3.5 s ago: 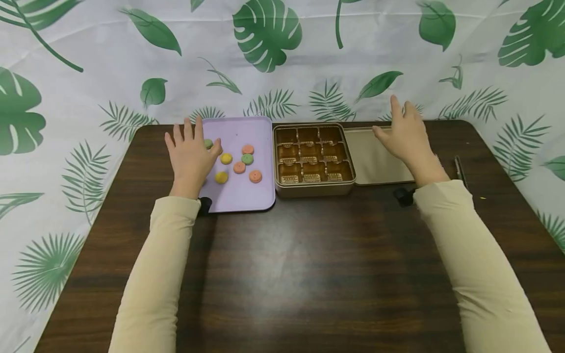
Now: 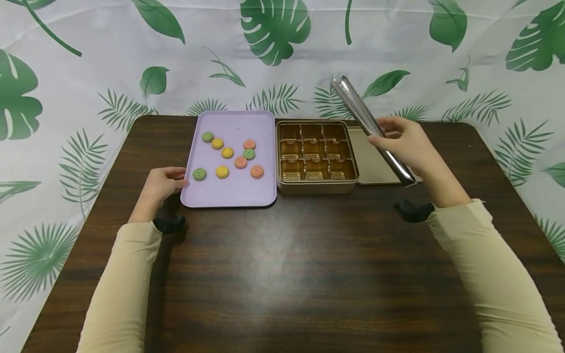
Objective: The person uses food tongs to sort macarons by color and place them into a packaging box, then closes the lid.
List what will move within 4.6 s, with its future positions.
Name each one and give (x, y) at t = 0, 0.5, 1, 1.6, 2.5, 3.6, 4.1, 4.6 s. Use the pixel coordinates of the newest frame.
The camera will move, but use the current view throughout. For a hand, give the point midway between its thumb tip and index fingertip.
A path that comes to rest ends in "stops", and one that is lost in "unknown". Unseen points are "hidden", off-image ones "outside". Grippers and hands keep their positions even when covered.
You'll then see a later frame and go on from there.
metal food tongs: (373, 130) (296, 138) (261, 159) (243, 176) (240, 177) (296, 134) (341, 123) (361, 139)
green macaron: (200, 174) (200, 174) (200, 174) (200, 174) (199, 172) (248, 109) (303, 98) (328, 116)
right hand: (373, 129) (306, 143) (273, 163) (251, 177) (246, 180) (305, 141) (354, 134) (375, 148)

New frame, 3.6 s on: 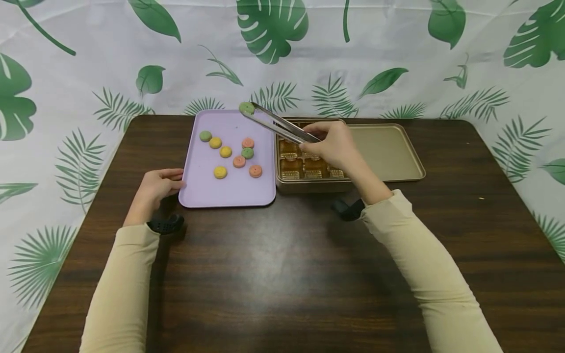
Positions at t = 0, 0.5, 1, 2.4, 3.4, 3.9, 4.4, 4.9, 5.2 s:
metal food tongs: (296, 134) (345, 126) (367, 142) (371, 151) (340, 140) (321, 143) (306, 144) (297, 147) (294, 145)
green macaron: (246, 108) (301, 97) (326, 114) (332, 136) stops
right hand: (304, 140) (353, 132) (374, 147) (379, 155) (350, 144) (332, 145) (313, 148) (301, 148) (296, 145)

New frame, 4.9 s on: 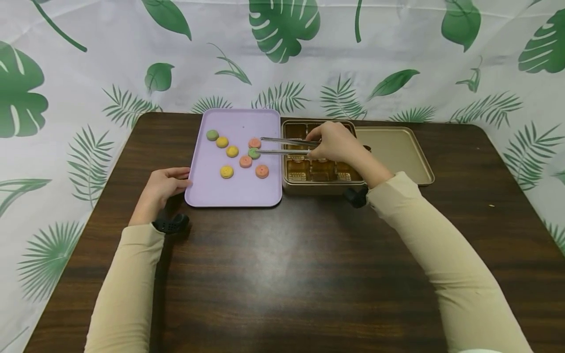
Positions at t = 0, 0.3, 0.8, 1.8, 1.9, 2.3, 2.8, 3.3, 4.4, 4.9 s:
metal food tongs: (305, 147) (303, 146) (297, 145) (286, 151) (286, 151) (292, 138) (327, 125) (372, 133) (393, 165) (394, 167)
green macaron: (254, 153) (254, 153) (254, 153) (252, 154) (250, 152) (249, 131) (277, 108) (322, 115) (347, 144) (346, 149)
right hand: (309, 149) (305, 145) (299, 146) (290, 155) (290, 153) (297, 139) (332, 126) (376, 136) (399, 164) (398, 168)

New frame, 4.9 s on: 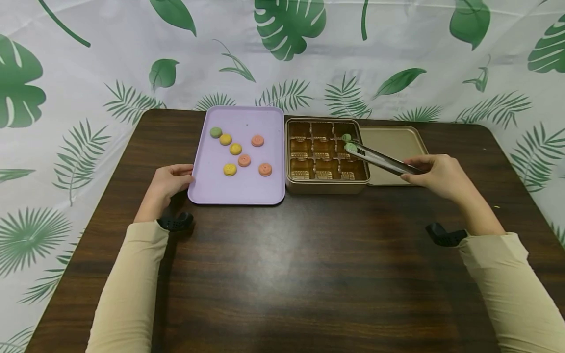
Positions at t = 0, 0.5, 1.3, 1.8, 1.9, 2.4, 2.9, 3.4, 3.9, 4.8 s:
metal food tongs: (399, 168) (391, 166) (349, 169) (309, 170) (301, 172) (277, 171) (264, 160) (254, 141) (249, 142) (244, 142)
right hand: (403, 168) (398, 168) (358, 171) (318, 172) (310, 173) (285, 174) (271, 162) (261, 145) (254, 143) (249, 144)

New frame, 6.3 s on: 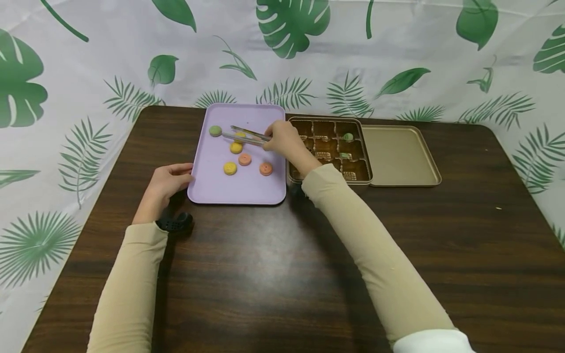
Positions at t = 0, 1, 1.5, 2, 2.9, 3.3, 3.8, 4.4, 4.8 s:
metal food tongs: (262, 140) (248, 139) (270, 119) (329, 116) (412, 179) (412, 182) (398, 180) (359, 170) (329, 157)
green macaron: (215, 130) (215, 128) (227, 98) (282, 87) (356, 158) (351, 170) (351, 177) stops
right hand: (268, 141) (254, 139) (277, 121) (339, 121) (420, 181) (420, 183) (405, 180) (366, 170) (336, 158)

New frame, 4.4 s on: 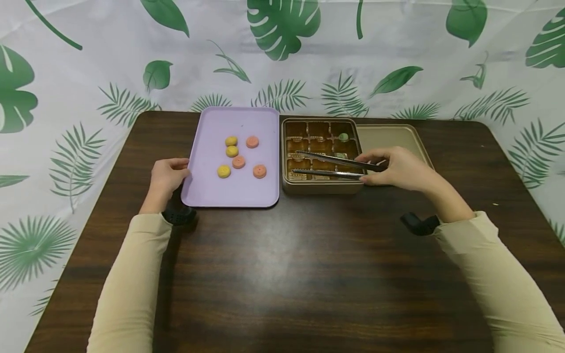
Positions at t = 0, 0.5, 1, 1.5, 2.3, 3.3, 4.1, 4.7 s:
metal food tongs: (353, 170) (323, 157) (305, 155) (297, 156) (295, 155) (361, 137) (363, 139) (357, 132)
pink macaron: (260, 171) (260, 171) (260, 171) (260, 171) (250, 170) (310, 132) (317, 130) (317, 141)
right hand: (360, 169) (330, 157) (308, 155) (298, 156) (296, 155) (367, 138) (370, 138) (362, 132)

